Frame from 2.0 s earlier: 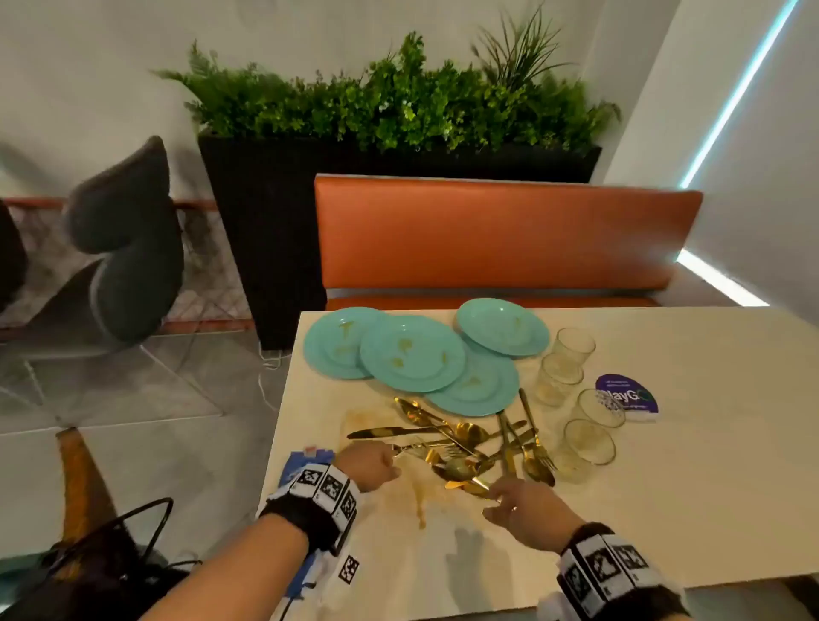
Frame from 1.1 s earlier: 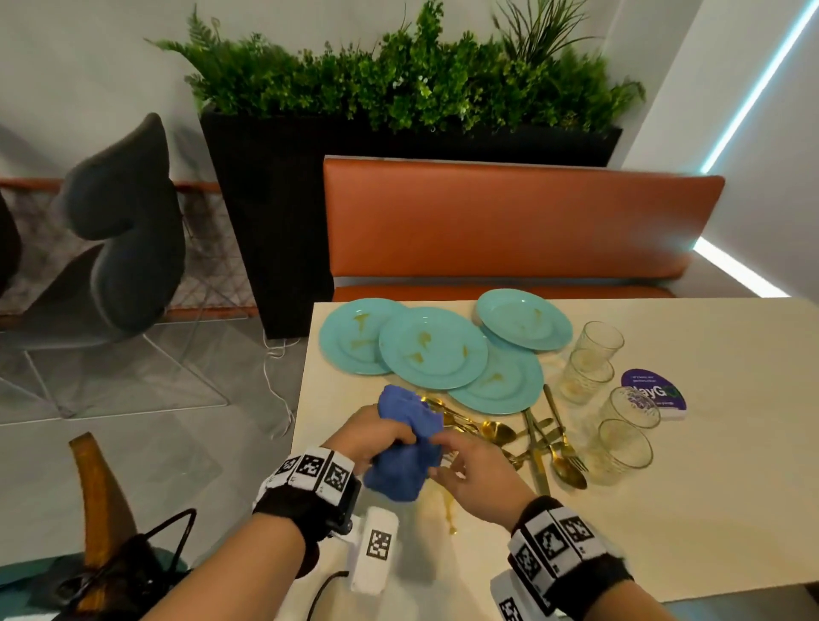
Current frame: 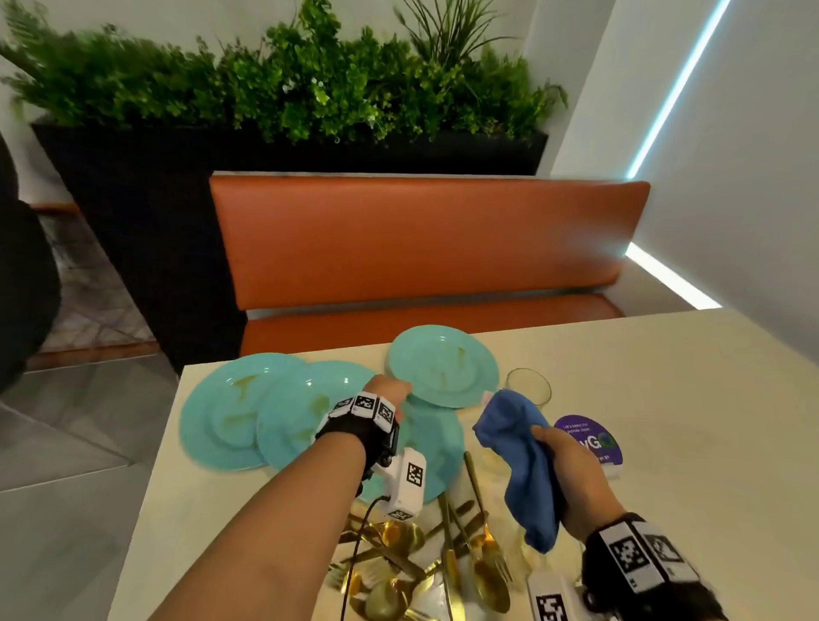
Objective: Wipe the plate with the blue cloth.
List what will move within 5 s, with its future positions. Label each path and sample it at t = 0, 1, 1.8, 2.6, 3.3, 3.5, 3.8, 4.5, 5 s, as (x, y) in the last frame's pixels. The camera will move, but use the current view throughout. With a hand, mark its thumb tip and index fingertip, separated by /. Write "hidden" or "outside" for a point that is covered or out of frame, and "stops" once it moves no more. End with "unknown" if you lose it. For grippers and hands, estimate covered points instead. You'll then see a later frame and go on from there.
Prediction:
blue cloth: (522, 458) (537, 417) (535, 492) (607, 551) (640, 392) (483, 400) (424, 375) (477, 363) (543, 456)
turquoise plate: (443, 365) (429, 348) (531, 418) (650, 480) (539, 493) (515, 473) (460, 463) (427, 488) (452, 457)
left hand: (412, 387)/(409, 394) (404, 349)/(402, 348) (422, 360)/(450, 376) (521, 412)/(560, 418) (434, 396)/(469, 407) (410, 384)/(442, 401) (370, 375)/(401, 382) (350, 384)/(381, 392) (369, 374)/(400, 382)
right hand: (530, 431)/(522, 444) (558, 397)/(554, 405) (526, 511)/(508, 473) (576, 571)/(540, 520) (606, 416)/(612, 363) (478, 430)/(465, 380) (428, 412)/(415, 359) (459, 389)/(474, 341) (548, 482)/(522, 430)

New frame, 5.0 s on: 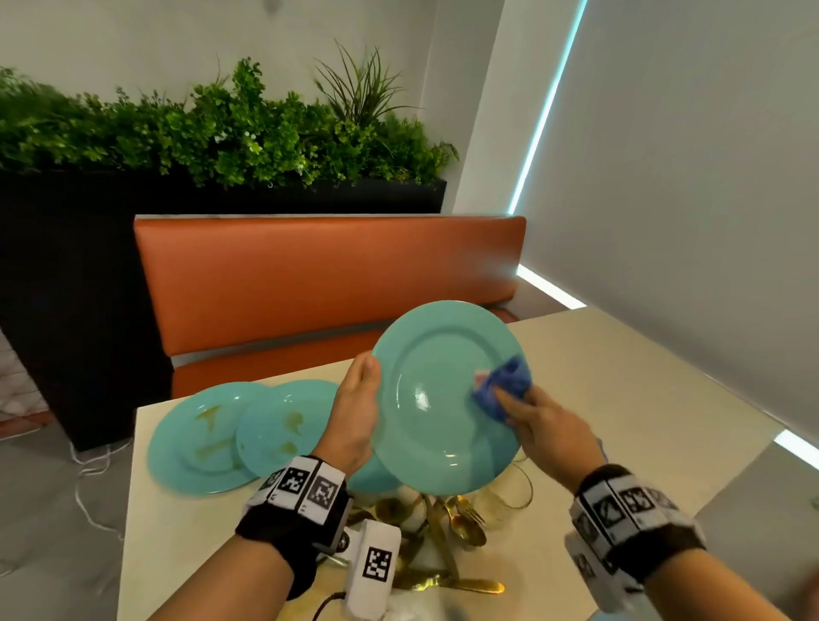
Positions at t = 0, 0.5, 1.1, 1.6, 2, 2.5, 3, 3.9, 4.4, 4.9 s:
blue cloth: (503, 387) (574, 395) (679, 421) (663, 437) (650, 423) (511, 356) (428, 392) (443, 375) (523, 374) (563, 308)
turquoise plate: (448, 396) (554, 380) (623, 446) (603, 494) (588, 497) stops
turquoise plate: (292, 428) (292, 428) (292, 428) (292, 428) (292, 428) (292, 428) (307, 429) (422, 344) (481, 342) (498, 350)
left hand: (374, 354)/(399, 355) (480, 344)/(500, 344) (566, 410)/(576, 416) (556, 477)/(539, 491) (579, 496)/(539, 485) (384, 377)/(383, 385) (268, 456)/(268, 460) (342, 321)/(361, 321) (424, 305)/(434, 301) (438, 307)/(454, 303)
right hand: (505, 414)/(483, 383) (582, 427)/(556, 400) (686, 436)/(671, 415) (666, 443)/(662, 417) (653, 431)/(657, 404) (512, 352)/(504, 332) (428, 383)/(426, 372) (425, 401)/(422, 373) (532, 400)/(509, 388) (554, 339)/(543, 319)

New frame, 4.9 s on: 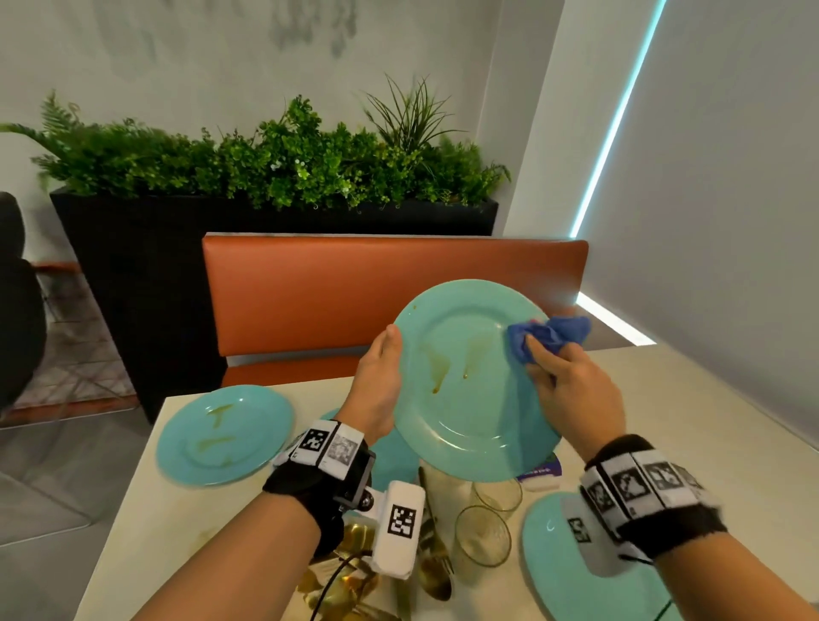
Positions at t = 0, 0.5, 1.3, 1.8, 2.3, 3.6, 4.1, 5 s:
blue cloth: (546, 337) (457, 370) (413, 407) (485, 388) (513, 351) (442, 335) (475, 340) (614, 496)
turquoise plate: (477, 379) (448, 372) (422, 399) (431, 393) (501, 410) (472, 411) (474, 428) (668, 484)
left hand: (393, 324)/(417, 322) (366, 310)/(391, 312) (345, 322)/(368, 332) (353, 318)/(377, 325) (429, 328)/(451, 334) (404, 334)/(424, 334) (387, 329)/(434, 349) (590, 397)/(616, 415)
right hand: (532, 372)/(523, 348) (440, 409)/(430, 378) (409, 437)/(396, 405) (475, 407)/(468, 389) (491, 380)/(487, 350) (430, 362)/(423, 333) (460, 366)/(458, 333) (621, 546)/(582, 514)

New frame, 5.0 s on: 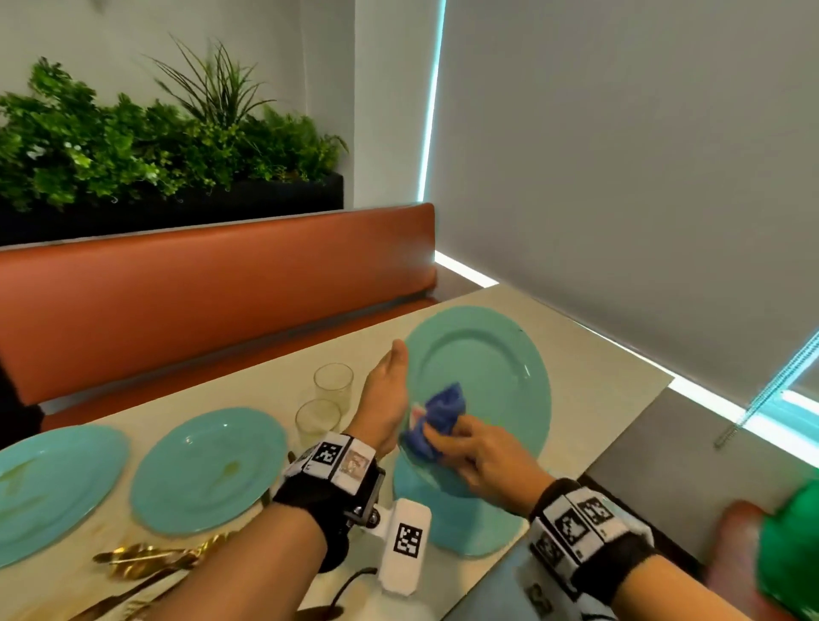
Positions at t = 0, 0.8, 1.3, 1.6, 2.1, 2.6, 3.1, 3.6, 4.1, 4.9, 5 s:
blue cloth: (435, 419) (529, 416) (503, 421) (467, 379) (306, 389) (293, 422) (255, 391) (224, 416) (317, 353) (253, 403) (295, 339)
turquoise plate: (476, 394) (462, 475) (450, 490) stops
turquoise plate: (210, 469) (210, 469) (210, 469) (210, 469) (210, 469) (207, 459) (158, 393) (210, 365) (264, 351) (226, 358) (222, 358)
left hand: (400, 339)/(427, 349) (414, 454)/(417, 467) (436, 490)/(405, 490) (442, 397)/(421, 390) (160, 454)/(160, 463) (154, 474)/(165, 479) (57, 381)/(86, 372) (89, 340)/(123, 332) (156, 322)/(187, 317) (123, 322)/(153, 319) (116, 321)/(150, 318)
right hand: (441, 458)/(415, 443) (538, 423)/(525, 404) (506, 425)/(497, 406) (470, 379)/(471, 356) (301, 379)/(308, 364) (288, 409)/(298, 398) (250, 377)/(258, 371) (224, 454)/(213, 433) (322, 373)/(302, 362) (256, 428)/(229, 416) (291, 367)/(277, 350)

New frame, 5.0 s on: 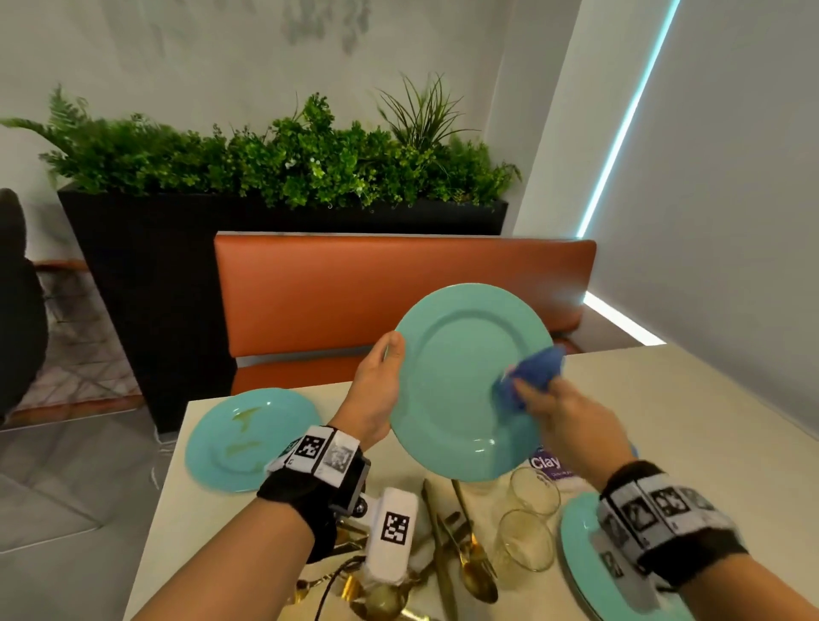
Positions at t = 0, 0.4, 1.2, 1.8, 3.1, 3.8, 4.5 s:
blue cloth: (530, 376) (426, 419) (457, 335) (478, 333) (738, 478) (743, 511) (620, 432)
turquoise plate: (473, 380) (469, 372) (476, 410) (510, 403) (673, 461) (642, 568) (636, 558)
left hand: (401, 329)/(424, 331) (397, 337)/(422, 336) (402, 350)/(428, 355) (434, 343)/(463, 342) (599, 403)/(617, 409) (593, 544)/(568, 554) (572, 428)/(578, 436)
right hand: (527, 403)/(504, 381) (423, 453)/(400, 422) (455, 371)/(436, 330) (470, 371)/(456, 326) (747, 497)/(721, 462) (753, 518)/(748, 485) (620, 425)/(626, 406)

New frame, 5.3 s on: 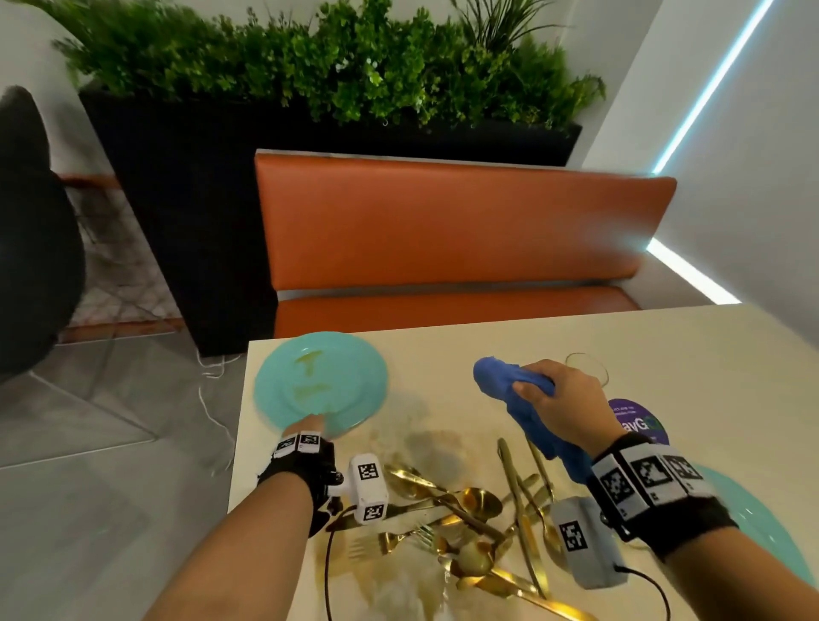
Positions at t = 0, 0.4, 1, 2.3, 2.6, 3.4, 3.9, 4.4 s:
blue cloth: (518, 394) (506, 376) (605, 375) (708, 395) (689, 329) (687, 322) (663, 344) (597, 303)
turquoise plate: (321, 383) (346, 336) (543, 319) (632, 328) (634, 332) (580, 365) (572, 377) (589, 406)
left hand: (329, 418)/(324, 417) (309, 347)/(304, 339) (470, 282)/(498, 290) (601, 276)/(635, 286) (584, 272)/(617, 282) (504, 296)/(534, 301) (488, 317)/(518, 326) (475, 305)/(543, 325)
right hand: (520, 377)/(518, 374) (511, 358)/(510, 358) (592, 422)/(581, 384) (714, 425)/(665, 401) (658, 376)/(636, 333) (661, 351)/(647, 309) (662, 385)/(642, 329) (570, 343)/(557, 286)

